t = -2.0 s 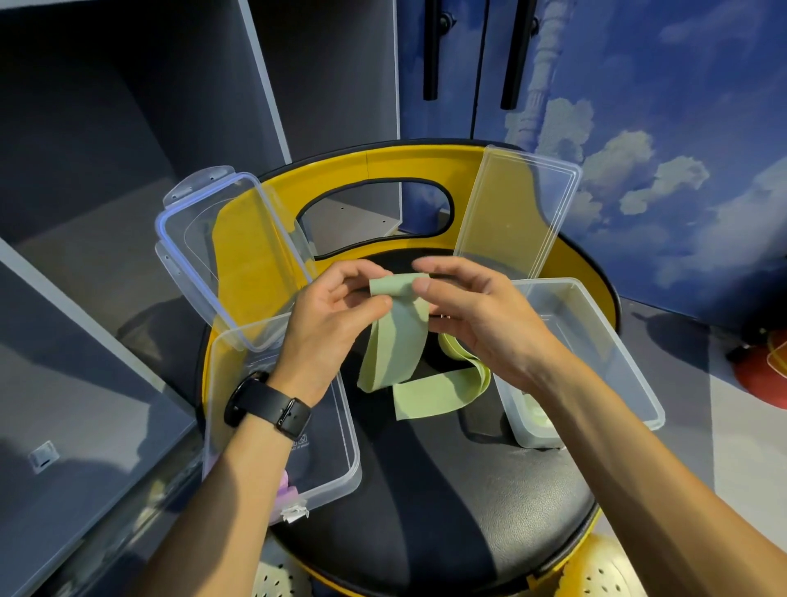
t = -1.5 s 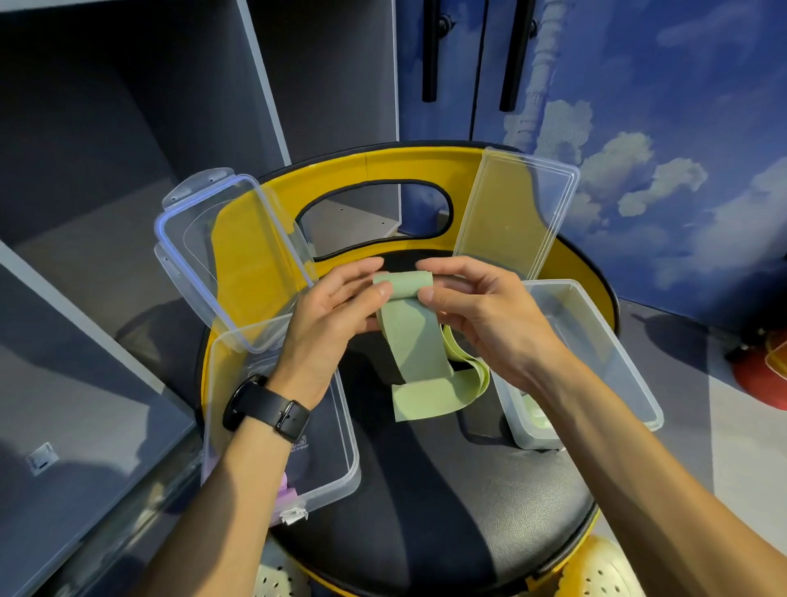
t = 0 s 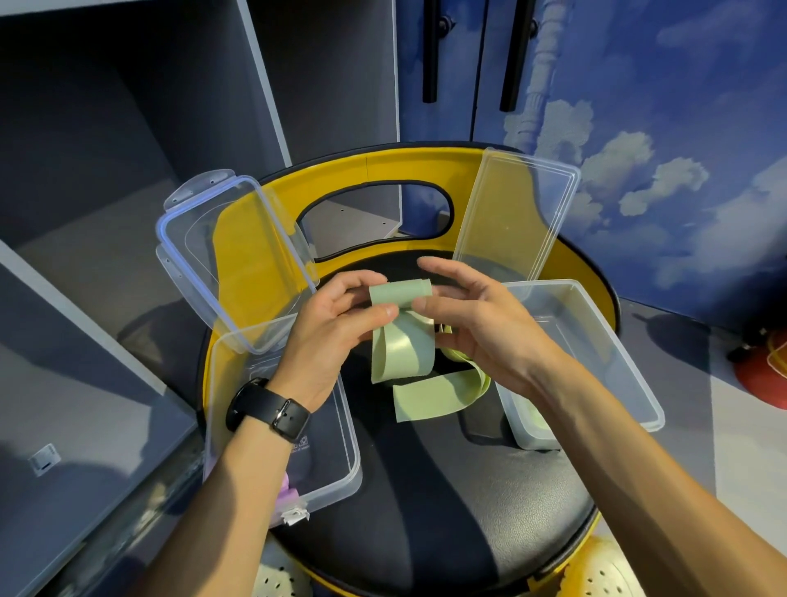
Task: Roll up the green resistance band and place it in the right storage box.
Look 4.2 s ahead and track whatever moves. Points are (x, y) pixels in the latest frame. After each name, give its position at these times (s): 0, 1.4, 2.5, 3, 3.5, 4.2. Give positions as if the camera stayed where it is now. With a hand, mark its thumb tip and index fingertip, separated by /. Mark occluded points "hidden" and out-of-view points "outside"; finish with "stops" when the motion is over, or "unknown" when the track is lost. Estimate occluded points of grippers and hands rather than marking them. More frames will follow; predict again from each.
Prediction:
green resistance band: (402, 320) (405, 311) (431, 319) (556, 352) (530, 388) (528, 378)
left hand: (392, 307)/(388, 278) (390, 309)/(389, 283) (421, 335)/(418, 296) (432, 330)/(433, 296) stops
right hand: (415, 302)/(412, 266) (419, 324)/(409, 297) (434, 334)/(418, 308) (563, 362)/(551, 341) (534, 395)/(523, 376) (527, 386)/(516, 358)

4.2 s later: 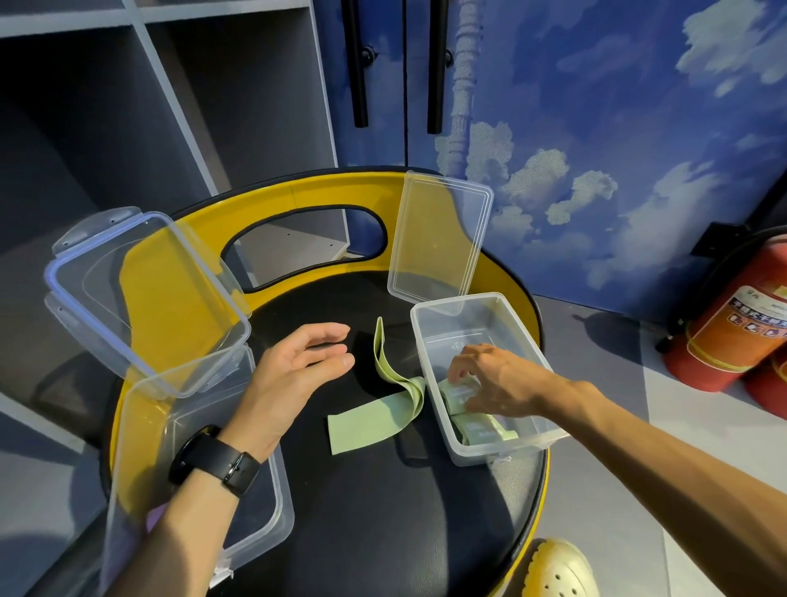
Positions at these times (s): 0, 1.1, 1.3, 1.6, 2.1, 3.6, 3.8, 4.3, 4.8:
green resistance band: (392, 410) (392, 410) (392, 410) (392, 408) (395, 406) (243, 104) (206, 8) outside (188, 34)
left hand: (349, 360)/(350, 328) (304, 331)/(310, 321) (306, 333)/(311, 326) (332, 392)/(340, 379) (334, 416)/(339, 411) (309, 332)/(308, 311) (235, 288)/(239, 268) outside outside
right hand: (458, 402)/(448, 375) (362, 323)/(366, 319) (359, 331)/(372, 319) (368, 340)/(372, 330) (372, 328)/(365, 310) outside outside (477, 184)/(468, 164) (376, 340)/(376, 326)

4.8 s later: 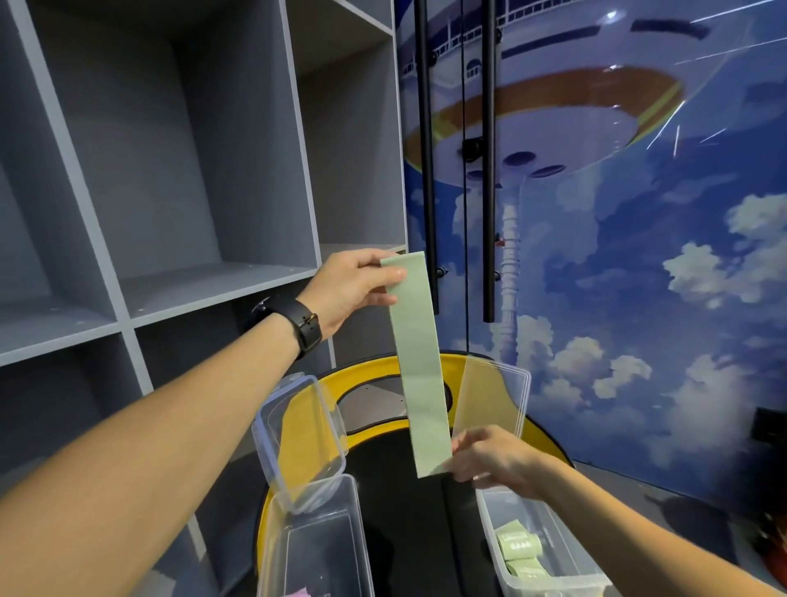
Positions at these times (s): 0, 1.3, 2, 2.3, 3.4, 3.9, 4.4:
green resistance band: (419, 364) (412, 349) (409, 364) (403, 398) (418, 553) (415, 537) (414, 539)
left hand: (401, 272)/(405, 260) (395, 234)/(396, 227) (398, 270)/(404, 263) (399, 285)/(405, 280) (409, 473)/(416, 462) (408, 471)/(411, 458) (406, 477)/(410, 471)
right hand: (450, 467)/(450, 458) (412, 472)/(409, 454) (415, 277)/(411, 266) (415, 287)/(415, 286) (425, 474)/(422, 469) (426, 470)/(424, 466) (423, 479)/(421, 474)

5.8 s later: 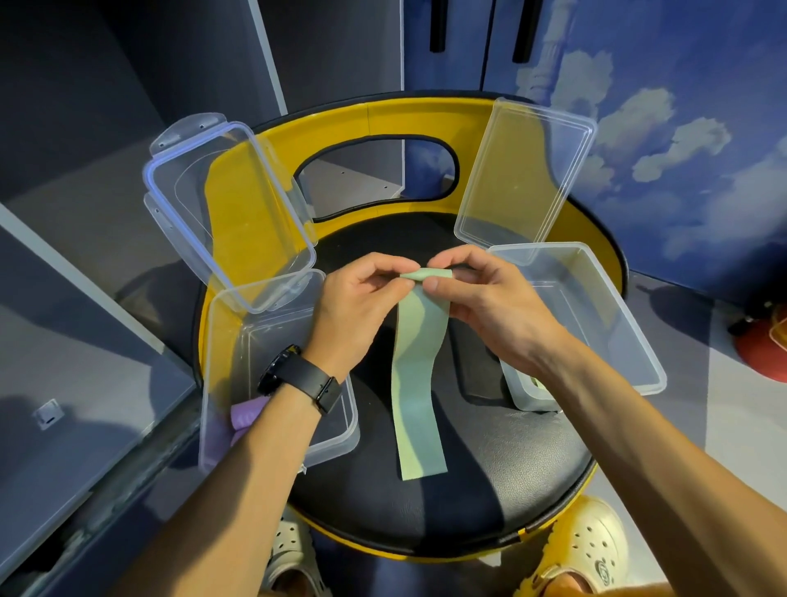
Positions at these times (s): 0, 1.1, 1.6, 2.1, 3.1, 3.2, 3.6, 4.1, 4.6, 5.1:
green resistance band: (416, 369) (420, 368) (409, 361) (415, 351) (416, 318) (412, 324) (416, 318) (411, 325) (413, 320) (414, 309)
left hand: (409, 278)/(418, 262) (401, 295)/(406, 259) (400, 294)/(402, 273) (401, 283)/(402, 269) (409, 288)/(411, 273) (408, 292)/(410, 271) (408, 309)/(412, 275) (404, 289)/(406, 270) (398, 302)/(408, 270) (406, 301)/(410, 278)
right hand: (426, 283)/(427, 270) (427, 287)/(426, 268) (421, 287)/(419, 275) (426, 302)/(425, 279) (430, 301)/(427, 277) (430, 305)/(427, 273) (429, 286)/(421, 284) (428, 304)/(424, 276) (422, 300)/(412, 295) (424, 309)/(418, 284)

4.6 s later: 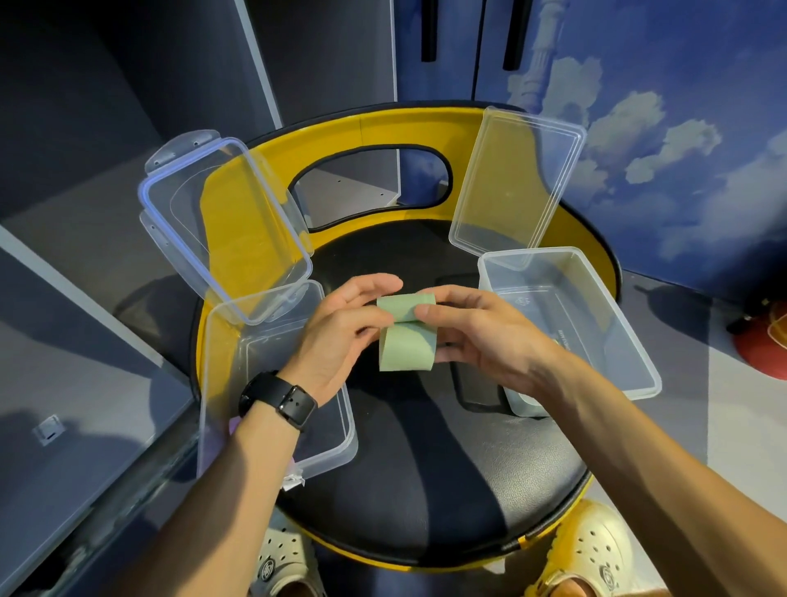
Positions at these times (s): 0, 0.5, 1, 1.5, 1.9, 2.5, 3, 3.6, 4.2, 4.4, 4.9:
green resistance band: (407, 330) (407, 319) (417, 314) (432, 318) (430, 322) (522, 268) (531, 293) (511, 316) (512, 314) (519, 316) (519, 316)
left hand: (392, 312)/(401, 280) (400, 312)/(403, 289) (402, 312)/(404, 290) (418, 334)/(419, 307) (425, 340)/(426, 312) (423, 311)/(418, 274) (438, 315)/(440, 281) (439, 311)/(441, 277) (439, 310)/(434, 276) (439, 309)/(434, 275) (415, 281)/(424, 276)
right hand: (416, 310)/(405, 305) (417, 319)/(411, 294) (420, 322)/(419, 302) (426, 326)/(416, 302) (432, 331)/(421, 314) (522, 283)/(512, 252) (536, 306)/(523, 289) (514, 328)/(500, 308) (509, 319)/(500, 299) (507, 317)/(499, 297) (505, 285)/(495, 266)

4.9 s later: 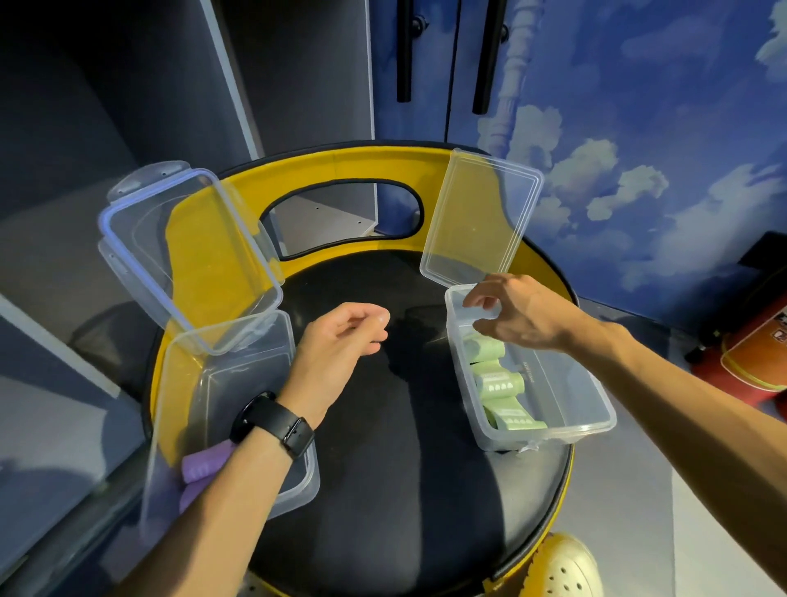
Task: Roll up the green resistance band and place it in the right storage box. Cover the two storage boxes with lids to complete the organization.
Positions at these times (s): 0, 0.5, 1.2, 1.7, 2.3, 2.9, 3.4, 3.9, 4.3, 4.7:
clear storage box with purple bands: (230, 422) (230, 422) (236, 428) (306, 420) (376, 399) stops
clear lid with blue rim: (191, 257) (191, 257) (191, 257) (191, 257) (191, 257) (191, 257) (191, 257) (212, 247) (320, 245) (363, 277)
left hand: (381, 316)/(389, 310) (231, 334)/(239, 334) (162, 407)/(162, 404) (239, 398)/(241, 390) (311, 371)/(313, 364) (225, 283)/(219, 283) (131, 234)/(89, 206) (153, 216)/(152, 234) (258, 269)/(270, 251) (271, 285)/(289, 265)
right hand: (470, 319)/(462, 300) (300, 345)/(300, 335) (299, 367)/(290, 347) (367, 364)/(361, 360) (429, 350)/(424, 338) (359, 292)/(360, 278) (260, 256)/(268, 245) (282, 183)/(274, 221) (378, 223)/(375, 228) (432, 281)/(417, 284)

